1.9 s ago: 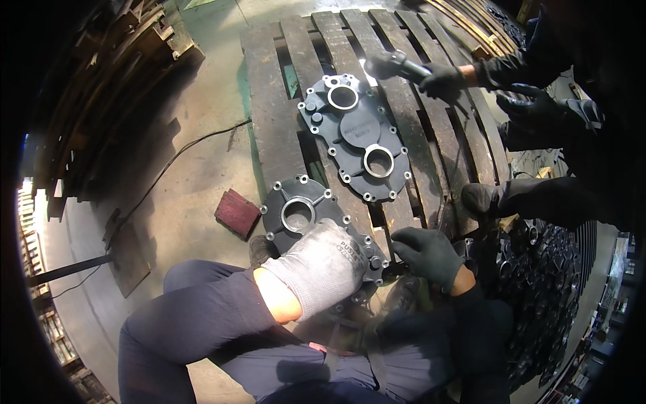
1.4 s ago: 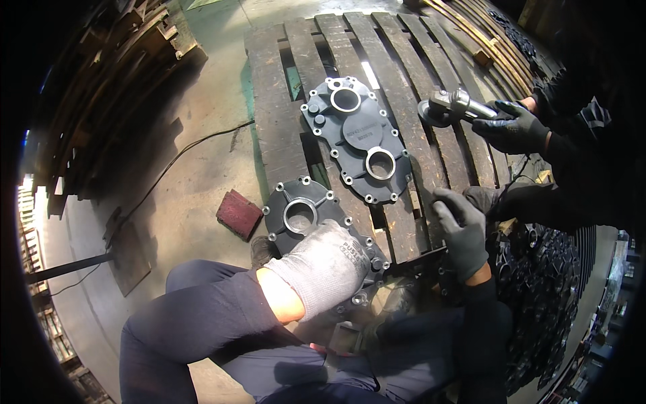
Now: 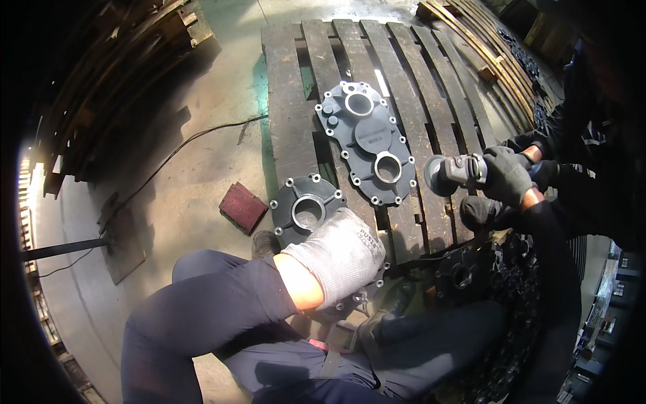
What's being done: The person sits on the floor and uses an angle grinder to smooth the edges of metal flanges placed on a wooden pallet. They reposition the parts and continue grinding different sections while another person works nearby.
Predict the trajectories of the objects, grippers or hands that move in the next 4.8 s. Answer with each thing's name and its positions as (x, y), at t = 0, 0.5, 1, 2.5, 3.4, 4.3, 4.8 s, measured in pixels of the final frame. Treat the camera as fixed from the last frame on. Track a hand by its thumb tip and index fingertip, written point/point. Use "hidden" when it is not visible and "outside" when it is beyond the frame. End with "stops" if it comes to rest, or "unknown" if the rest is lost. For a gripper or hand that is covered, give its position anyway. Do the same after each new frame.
angle grinder: (485, 172) (477, 175) (487, 235) (466, 253) (464, 257) (458, 244) (444, 225)
gray metal flange cover: (369, 136) (369, 136) (369, 136) (381, 137) (352, 84) (324, 51) (324, 52)
left hand: (361, 264)/(350, 256) (373, 283)/(362, 272) (477, 304)/(452, 255) (395, 191)/(393, 177) (375, 119)/(371, 116) (302, 69)/(310, 39) (298, 70)/(309, 39)
right hand: (486, 185)/(483, 166) (477, 206)/(492, 178) (502, 242)/(486, 219) (488, 233)/(469, 233) (476, 236)/(461, 241) (467, 226)/(452, 229) (450, 212)/(440, 213)

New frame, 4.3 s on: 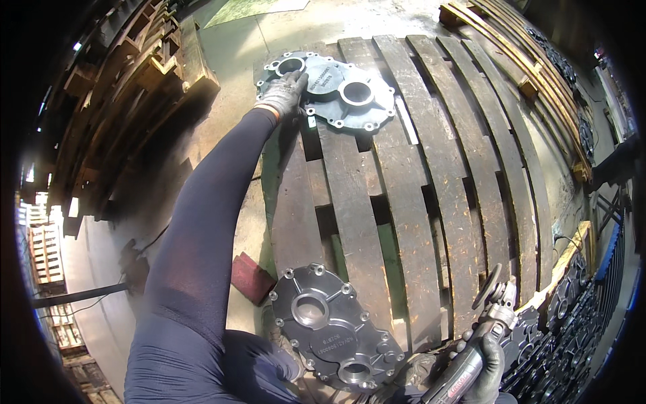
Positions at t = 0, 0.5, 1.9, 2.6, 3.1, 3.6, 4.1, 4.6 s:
angle grinder: (474, 353) (461, 336) (467, 348) (450, 397) (439, 387) (452, 387) (457, 391) (455, 392)
gray metal flange cover: (324, 86) (324, 88) (305, 73) (305, 73) (305, 73) (305, 73) (305, 73) hidden
gray metal flange cover: (332, 338) (332, 338) (332, 338) (332, 338) (332, 338) (332, 338) (333, 324) (349, 277)
left hand: (300, 112)/(305, 73) (297, 113)/(305, 72) (316, 151)/(316, 125) outside/(430, 396) outside/(409, 383) outside/(431, 382) (343, 342)/(322, 306) (347, 295)/(356, 254)
right hand: (489, 334)/(472, 331) (471, 324)/(459, 319) (471, 336)/(460, 329) (465, 387)/(458, 363) (453, 376)/(444, 351) (483, 364)/(464, 347) (493, 377)/(467, 362) (476, 377)/(461, 365)

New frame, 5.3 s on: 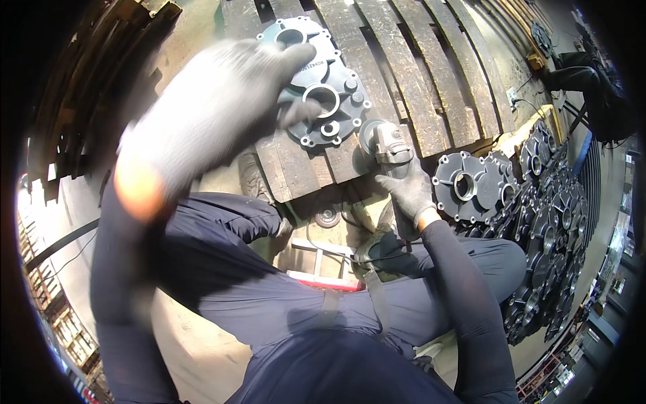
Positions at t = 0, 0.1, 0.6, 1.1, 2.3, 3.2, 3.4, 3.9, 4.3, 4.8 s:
angle grinder: (398, 167) (396, 167) (386, 164) (385, 164) (398, 148) (409, 146) (412, 142) (405, 145) (411, 120) (401, 96)
left hand: (301, 113)/(311, 48) (309, 151)/(312, 71) (295, 154)/(290, 83) (294, 155)/(294, 85) (313, 168)/(302, 92) (313, 173)/(298, 91) (315, 170)/(308, 89) (312, 177)/(309, 94) (319, 177)/(314, 98) (310, 186)/(310, 110)
right hand: (378, 179)/(402, 161) (377, 178)/(400, 161) (372, 176)/(394, 161) (371, 175)/(394, 162) (382, 155)/(403, 143) (391, 150)/(412, 144) (395, 146)/(414, 138) (389, 154)/(408, 142) (394, 130)/(411, 113) (389, 107)/(406, 92)

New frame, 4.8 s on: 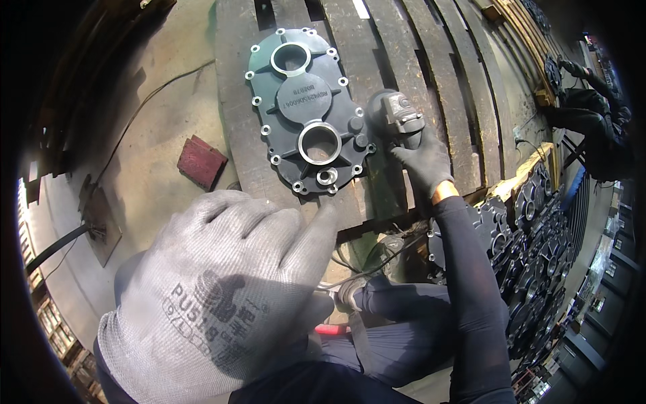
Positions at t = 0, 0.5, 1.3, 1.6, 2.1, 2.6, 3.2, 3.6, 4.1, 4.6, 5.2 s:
angle grinder: (410, 138) (407, 140) (400, 127) (411, 131) (415, 125) (389, 106) (391, 104) (389, 108) (382, 79) (376, 72) (383, 65)
left hand: (316, 304)/(321, 216) (314, 300)/(322, 216) (311, 303)/(323, 214) (309, 300)/(326, 212) (319, 294)/(324, 213) (326, 300)/(321, 213) (299, 297)/(326, 213) (312, 297)/(322, 219) (294, 300)/(316, 218) (307, 282)/(305, 210) (280, 269)/(305, 210)
right hand: (395, 150)/(415, 133) (393, 152)/(412, 133) (390, 140)/(403, 116) (398, 143)/(413, 118) (403, 137)/(418, 115) (380, 117)/(394, 99) (379, 119)/(393, 100) (377, 122)/(390, 100) (369, 93)/(388, 78) (362, 86)/(377, 70) (366, 77)/(382, 61)

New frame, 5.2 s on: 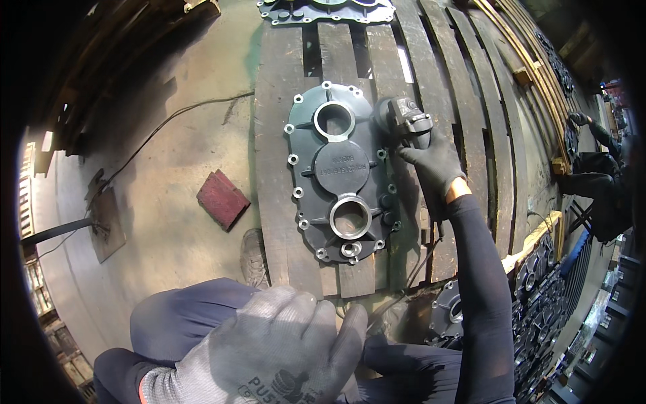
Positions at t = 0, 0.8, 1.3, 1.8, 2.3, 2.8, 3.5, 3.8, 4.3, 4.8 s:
angle grinder: (420, 139) (403, 118) (400, 115) (445, 138) (501, 241) (484, 226) (427, 156) (434, 180) (427, 150) (411, 139)
left hand: (318, 360)/(347, 317) (328, 362)/(342, 303) (334, 359)/(352, 296) (314, 334)/(331, 275) (367, 115)/(367, 90) (363, 125)/(363, 99) (432, 218)/(414, 195) (432, 245)/(410, 206) (404, 194)/(393, 182) (304, 134)/(301, 123)
right hand: (403, 151)/(419, 133) (388, 133)/(401, 112) (386, 130)/(398, 109) (426, 146)/(437, 128) (505, 226)/(499, 225) (479, 219)/(478, 215) (428, 138)/(423, 138) (438, 155)/(429, 158) (411, 144)/(418, 137) (392, 138)/(398, 131)

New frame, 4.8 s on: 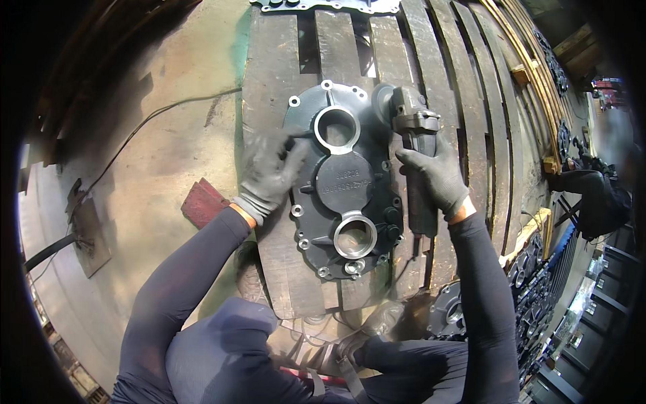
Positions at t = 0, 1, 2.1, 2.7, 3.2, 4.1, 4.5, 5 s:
angle grinder: (420, 151) (432, 187) (413, 146) (410, 135) (431, 136) (429, 120) (509, 244) (516, 284)
gray metal flange cover: (344, 182) (344, 182) (344, 182) (344, 182) (344, 182) (344, 182) (339, 178) (330, 172)
left hand: (302, 145)/(298, 131) (433, 256)/(408, 208) (307, 157)/(303, 137) (308, 156)/(304, 135) (309, 156)/(304, 136) (361, 175)/(350, 133) (361, 233)/(369, 204) (345, 204)/(349, 202)
right hand: (401, 150)/(405, 141) (428, 181)/(425, 171) (397, 159)/(406, 138) (395, 151)/(403, 131) (419, 152)/(425, 133) (415, 135)/(421, 108) (507, 238)/(508, 224) (514, 280)/(512, 265)

